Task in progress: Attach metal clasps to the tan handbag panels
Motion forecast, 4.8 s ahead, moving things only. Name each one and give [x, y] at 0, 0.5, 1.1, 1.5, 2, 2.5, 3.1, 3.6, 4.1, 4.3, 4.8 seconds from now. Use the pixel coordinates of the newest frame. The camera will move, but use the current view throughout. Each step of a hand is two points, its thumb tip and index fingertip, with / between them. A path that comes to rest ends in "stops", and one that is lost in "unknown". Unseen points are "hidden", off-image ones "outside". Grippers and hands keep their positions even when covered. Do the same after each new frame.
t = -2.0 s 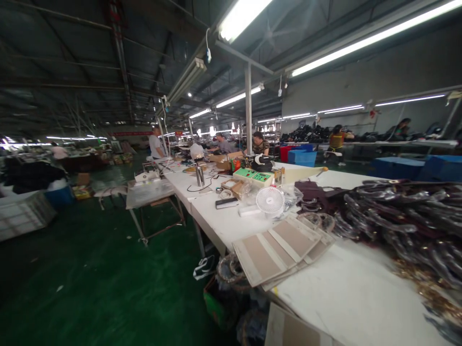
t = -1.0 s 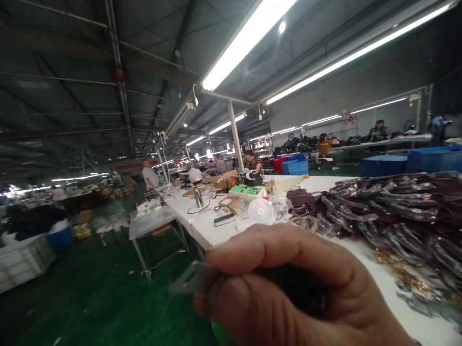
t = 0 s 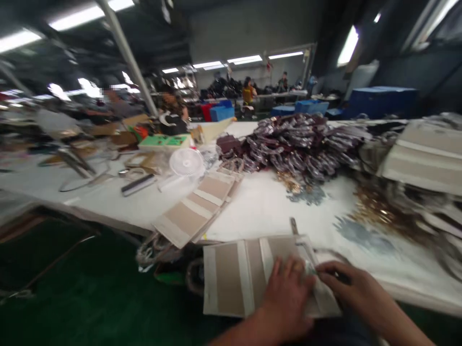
tan handbag panel with handles: [261, 277] [263, 268] [266, 264] [269, 265] [273, 268] [273, 264] [270, 271] [268, 269] [269, 268] [271, 268] [274, 272]
metal hand tool with wrapped handle: [341, 278] [343, 275] [352, 267] [387, 249] [351, 250] [330, 249] [309, 259] [306, 260] [324, 252] [319, 257] outside
small silver metal backing plate: [315, 271] [321, 267] [327, 260] [359, 241] hidden hidden hidden hidden hidden hidden hidden
left hand: [321, 319]/[317, 280] [319, 315]/[319, 275] [319, 314]/[319, 275] [317, 310]/[319, 275] [318, 313]/[320, 275] [321, 316]/[321, 276] [318, 319]/[319, 277] [319, 320]/[319, 276] [320, 320]/[320, 278] [319, 318]/[320, 278] [297, 276]/[301, 256]
right hand: [321, 280]/[316, 280] [323, 269]/[322, 272] [333, 261]/[331, 263] [363, 246]/[362, 245] [362, 219]/[360, 234] [344, 225]/[344, 241] [298, 230]/[311, 252] [301, 240]/[315, 262] [323, 238]/[326, 260] [325, 236]/[329, 257] [361, 285]/[356, 287]

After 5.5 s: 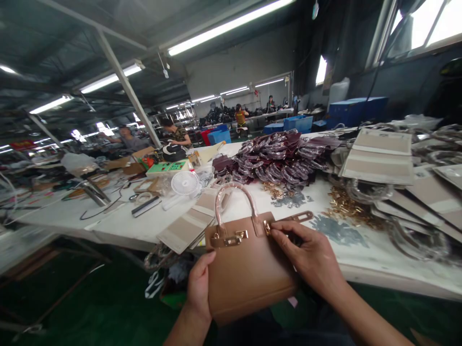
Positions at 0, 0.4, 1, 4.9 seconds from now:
tan handbag panel with handles: [250, 269] [246, 268] [241, 258] hidden
metal hand tool with wrapped handle: [297, 242] [274, 247] [235, 221] [280, 201]
left hand: [217, 253]/[230, 250] [222, 259]/[244, 255] [222, 286]/[232, 259] unknown
right hand: [276, 232]/[272, 231] [256, 247]/[252, 228] [199, 212]/[199, 199] [272, 180]/[271, 185]

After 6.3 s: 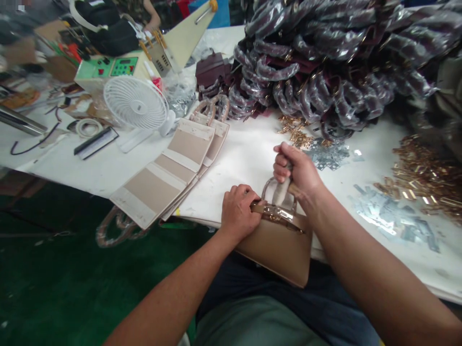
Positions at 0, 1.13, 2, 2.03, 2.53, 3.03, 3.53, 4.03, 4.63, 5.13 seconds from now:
tan handbag panel with handles: [276, 242] [292, 255] [287, 232] [285, 230] [281, 227] [287, 236] [287, 260] [291, 254] [300, 233] [288, 243]
metal hand tool with wrapped handle: [283, 185] [315, 222] [321, 221] [321, 221] [323, 223] [325, 225] [346, 262] [353, 267] [357, 249] [350, 263]
left hand: [261, 202]/[257, 201] [295, 267]/[301, 242] [291, 245]/[286, 226] [291, 245]/[285, 225] [287, 239]/[284, 225] [290, 237]/[285, 226] [297, 247]/[295, 231] [294, 239]/[298, 226] [293, 224]/[298, 215] [275, 226]/[283, 210]
right hand: [283, 141]/[278, 149] [302, 230]/[299, 230] [299, 229]/[297, 231] unknown

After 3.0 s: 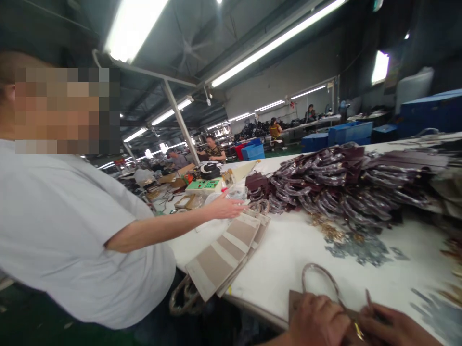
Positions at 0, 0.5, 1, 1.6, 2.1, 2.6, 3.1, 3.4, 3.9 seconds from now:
tan handbag panel with handles: [343, 332] outside outside [354, 324] [340, 332] outside outside outside outside
metal hand tool with wrapped handle: [377, 315] outside outside outside outside outside outside outside outside
left hand: [350, 339]/[339, 319] [354, 342]/[347, 320] [348, 330]/[347, 313] [345, 314]/[347, 303] [323, 308]/[324, 286] [297, 304]/[294, 294] [284, 303]/[289, 297] [292, 320]/[301, 303] outside
right hand: [351, 304]/[365, 326] [366, 310]/[374, 325] [368, 306]/[375, 318] [366, 295]/[374, 310] [367, 302]/[380, 325] [376, 321]/[387, 339] outside outside outside

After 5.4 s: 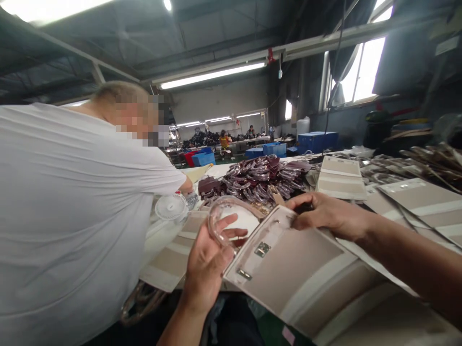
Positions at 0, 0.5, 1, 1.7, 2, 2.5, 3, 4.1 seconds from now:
tan handbag panel with handles: [339, 293] [304, 296] [305, 279] [308, 275] [305, 273] [298, 275] [296, 277] [311, 287]
metal hand tool with wrapped handle: [305, 208] [275, 246] [269, 241] [271, 247] [269, 253] [253, 250] [251, 256] [271, 258]
left hand: [228, 245]/[217, 212] [264, 286]/[269, 285] [264, 272]/[266, 276] [266, 268]/[267, 276] [265, 270]/[266, 276] [263, 273]/[264, 279] [262, 273]/[263, 278] [259, 275]/[258, 278]
right hand: [294, 228]/[285, 224] [274, 261]/[271, 262] [269, 253]/[269, 254] [274, 227]/[280, 240] [273, 235]/[279, 248] [245, 237]/[253, 251] [249, 240]/[258, 254] [270, 256]/[268, 260]

